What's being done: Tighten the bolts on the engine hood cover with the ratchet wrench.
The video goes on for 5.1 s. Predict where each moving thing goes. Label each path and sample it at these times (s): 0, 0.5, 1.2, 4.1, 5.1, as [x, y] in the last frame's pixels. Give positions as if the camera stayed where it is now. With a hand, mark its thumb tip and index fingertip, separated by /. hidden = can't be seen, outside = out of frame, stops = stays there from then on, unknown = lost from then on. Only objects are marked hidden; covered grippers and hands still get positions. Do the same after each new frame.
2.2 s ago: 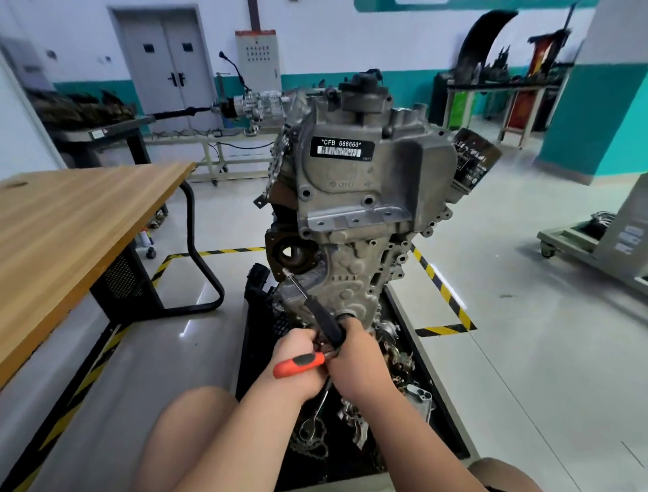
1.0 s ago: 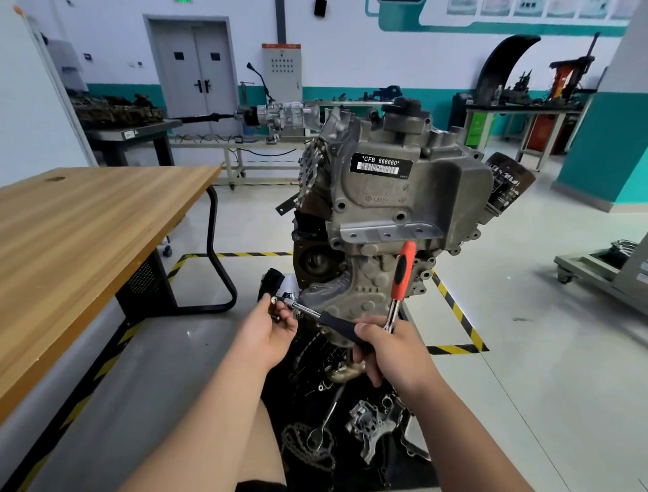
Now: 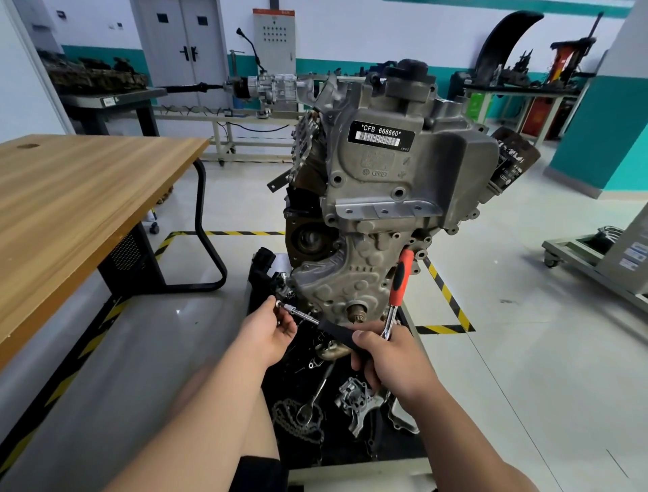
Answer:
ratchet wrench with red handle and black socket extension: [395, 302] [374, 315] [316, 346] [309, 348] [333, 372]
left hand: [276, 298]/[283, 305] [282, 296]/[284, 302] [274, 278]/[283, 283] [231, 297]/[235, 300] [297, 288]/[298, 297]
right hand: [356, 333]/[344, 330] [340, 339]/[334, 329] [289, 347]/[290, 327] [276, 354]/[276, 341] [307, 366]/[316, 350]

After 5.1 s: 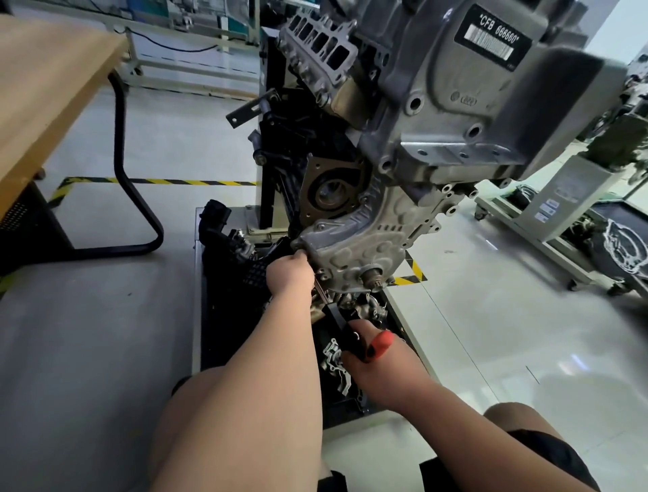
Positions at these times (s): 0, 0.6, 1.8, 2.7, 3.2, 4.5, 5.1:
ratchet wrench with red handle and black socket extension: [373, 351] [388, 341] [488, 51] [465, 40] outside outside outside
left hand: [300, 252]/[306, 263] [291, 228]/[309, 237] [409, 3]/[419, 17] outside/[420, 7] outside/[409, 28] [484, 9]/outside [518, 119]/[548, 101]
right hand: [342, 349]/[344, 326] [351, 335]/[348, 307] [516, 74]/[513, 38] [513, 87]/[518, 23] [509, 44]/outside outside outside

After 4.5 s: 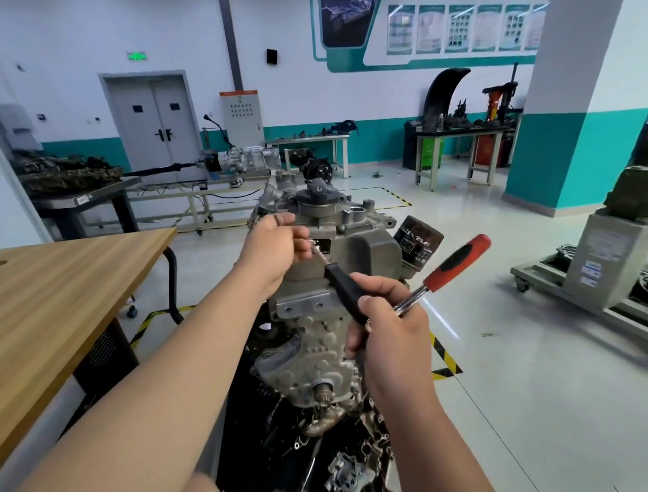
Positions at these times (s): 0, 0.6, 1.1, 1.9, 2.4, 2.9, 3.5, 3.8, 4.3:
ratchet wrench with red handle and black socket extension: [429, 284] [501, 288] [515, 304] [517, 313] [520, 256] [480, 196] [464, 205] [446, 222] [430, 189]
small metal bolt: hidden [333, 269] [339, 283] [347, 283] hidden hidden [349, 207] [346, 201] [345, 198]
left hand: [285, 238]/[293, 221] [338, 281]/[349, 270] [336, 276]/[354, 274] [352, 277]/[358, 278] [354, 198]/[360, 224] [351, 197]/[358, 218] [347, 218]/[345, 200] [347, 221]/[345, 198] [355, 227]/[349, 200]
right hand: [360, 304]/[349, 284] [443, 320]/[431, 308] [460, 339]/[450, 328] [466, 348]/[448, 334] [460, 291]/[457, 278] [438, 240]/[422, 233] [423, 243]/[411, 232] [409, 255]/[399, 243] [395, 227]/[389, 226]

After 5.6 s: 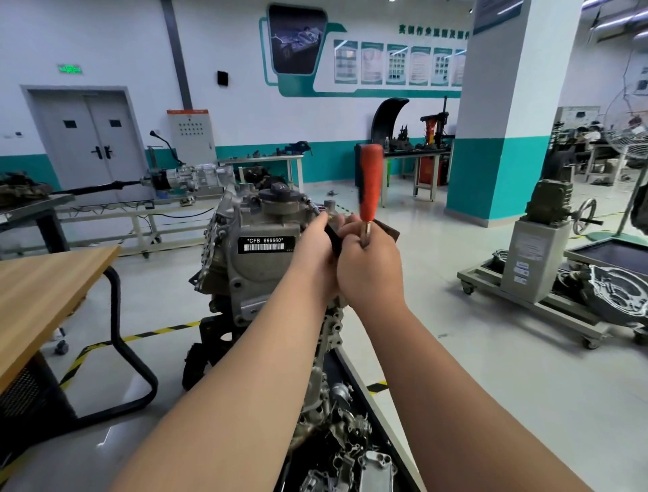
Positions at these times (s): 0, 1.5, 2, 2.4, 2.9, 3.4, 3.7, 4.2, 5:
ratchet wrench with red handle and black socket extension: [368, 217] [381, 206] [411, 249] [413, 216] [374, 215] [379, 254] [411, 249] [353, 221] [407, 258]
left hand: [329, 214]/[346, 224] [334, 216]/[360, 224] [337, 213]/[358, 236] [343, 207]/[363, 224] [336, 213]/[350, 227] [342, 212]/[358, 228] [342, 212]/[358, 228] [338, 215]/[359, 225] [340, 220]/[359, 234]
right hand: [351, 238]/[334, 235] [352, 230]/[348, 227] [358, 237]/[348, 222] [358, 218]/[352, 241] [342, 229]/[347, 239] [368, 224]/[362, 215] [367, 228]/[354, 216] [338, 227]/[358, 229] [364, 236]/[358, 226]

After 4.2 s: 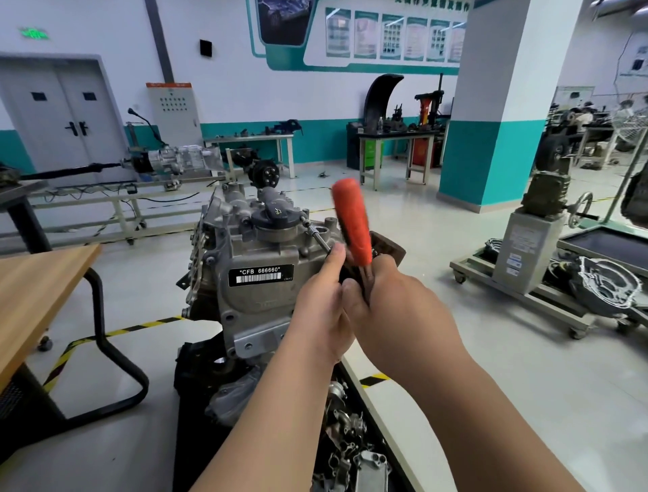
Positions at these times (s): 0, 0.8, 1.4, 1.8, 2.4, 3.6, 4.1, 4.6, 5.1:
ratchet wrench with red handle and black socket extension: [362, 260] [422, 302] [356, 260] [421, 277] [400, 254] [414, 309] [412, 258] [358, 252] [420, 307]
left hand: [343, 247]/[368, 262] [345, 252]/[366, 266] [342, 256]/[362, 266] [320, 252]/[363, 261] [329, 253]/[352, 268] [331, 255]/[363, 270] [326, 250]/[359, 268] [334, 253]/[363, 272] [331, 250]/[366, 270]
right hand: [347, 272]/[369, 274] [374, 277]/[368, 267] [343, 277]/[348, 271] [356, 271]/[344, 276] [339, 276]/[343, 306] [370, 274]/[355, 256] [354, 268]/[339, 302] [334, 275]/[335, 282] [366, 271]/[347, 266]

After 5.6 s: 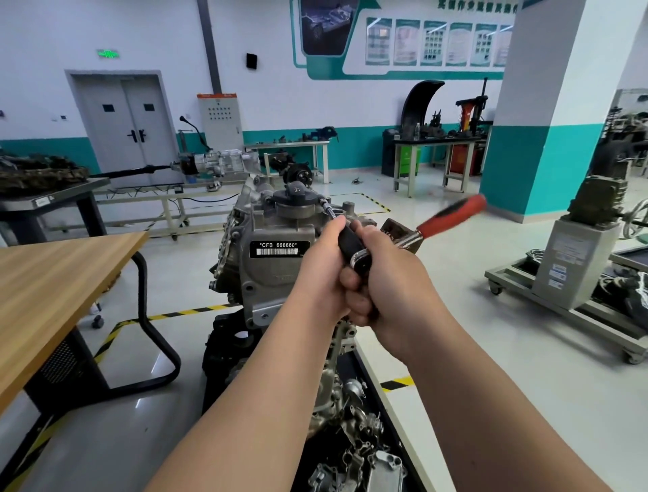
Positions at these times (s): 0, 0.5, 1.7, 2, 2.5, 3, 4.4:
ratchet wrench with red handle and black socket extension: [422, 231] [395, 211] [420, 231] [390, 270] [429, 265] [353, 240] [354, 238]
left hand: [347, 219]/[361, 249] [330, 220]/[368, 231] [343, 221]/[376, 233] [352, 223]/[383, 240] [350, 221]/[377, 243] [356, 227]/[372, 247] [358, 233]/[363, 248]
right hand: [364, 228]/[344, 255] [349, 226]/[344, 264] [368, 237]/[353, 268] [377, 238]/[381, 234] [371, 239]/[359, 230] [346, 251]/[358, 263] [341, 242]/[350, 245]

